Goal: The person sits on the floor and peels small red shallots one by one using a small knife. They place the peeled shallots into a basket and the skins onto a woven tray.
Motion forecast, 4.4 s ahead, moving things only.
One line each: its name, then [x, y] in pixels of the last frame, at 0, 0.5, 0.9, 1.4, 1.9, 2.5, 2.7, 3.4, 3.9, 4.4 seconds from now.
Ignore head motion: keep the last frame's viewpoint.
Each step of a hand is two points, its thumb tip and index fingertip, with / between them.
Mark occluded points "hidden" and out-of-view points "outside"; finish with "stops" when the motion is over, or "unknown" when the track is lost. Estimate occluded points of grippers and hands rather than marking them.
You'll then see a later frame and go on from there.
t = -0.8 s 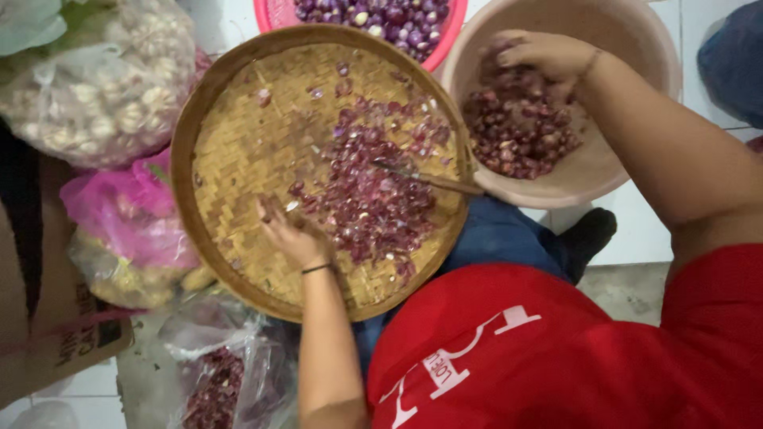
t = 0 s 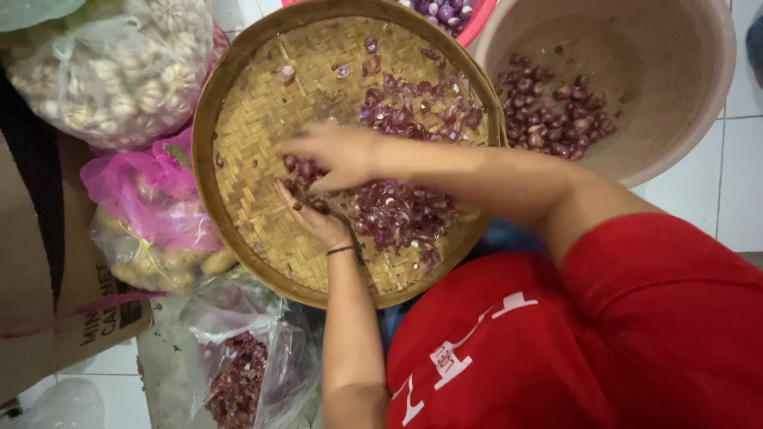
small knife with wooden handle: [447, 173] [447, 173] [447, 173] [447, 173] [447, 173] [447, 173] [447, 173] [447, 173] [447, 173] [420, 157]
handful of unpeeled red shallots: [536, 117] [536, 117] [518, 117] [509, 128] [507, 122] [561, 131] [590, 108] [295, 133] [291, 156] [291, 156]
left hand: [300, 202]/[282, 183] [331, 200]/[297, 170] [335, 196]/[300, 168] [332, 205]/[298, 172] [313, 207]/[285, 188] [298, 195]/[280, 177] [299, 194]/[282, 175] [343, 186]/[336, 171] [302, 211]/[298, 198] [309, 208]/[299, 202]
right hand: [318, 182]/[285, 149] [546, 119]/[580, 98] [499, 142]/[528, 113] [494, 152]/[502, 121] [495, 132]/[495, 108] [556, 112]/[558, 103] [597, 89]/[592, 78] [303, 152]/[283, 123] [345, 157]/[333, 142] [426, 160]/[413, 132]

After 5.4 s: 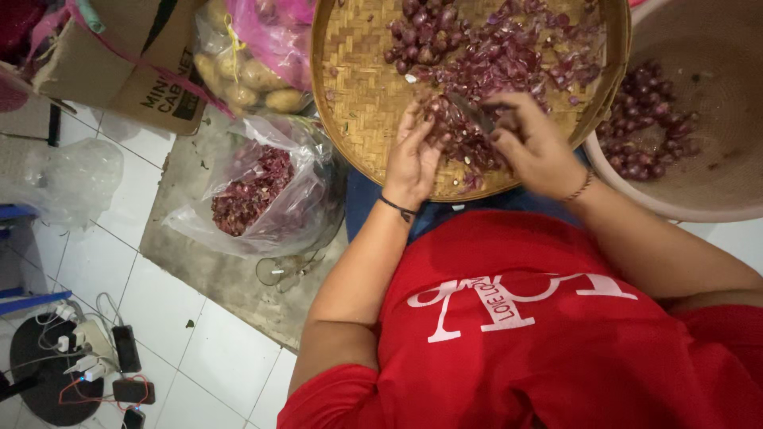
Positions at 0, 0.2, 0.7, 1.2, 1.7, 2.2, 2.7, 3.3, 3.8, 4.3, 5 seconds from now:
small knife with wooden handle: [486, 124] [468, 139] [469, 135] [475, 132] [473, 124] [513, 113] [474, 134] [469, 130] [482, 144] [512, 125] [477, 135]
single small red shallot: [429, 122] [440, 131] [446, 129] [450, 127] [455, 125] [453, 124] [449, 126] [452, 126] [458, 130] [454, 129] [450, 129]
left hand: [428, 120]/[424, 98] [432, 124]/[433, 106] [445, 128]/[445, 112] [449, 129]/[450, 115] [451, 132]/[460, 115] [450, 133]/[452, 107] [448, 127]/[451, 108] [452, 133]/[456, 117] [459, 135]/[455, 116] [445, 130]/[448, 115] [449, 135]/[454, 119]
right hand: [497, 137]/[490, 105] [476, 148]/[472, 111] [474, 143]/[471, 108] [478, 143]/[475, 114] [480, 136]/[474, 116] [498, 124]/[499, 93] [479, 146]/[474, 108] [476, 140]/[476, 116] [481, 137]/[474, 126] [499, 134]/[493, 112] [485, 151]/[472, 127]

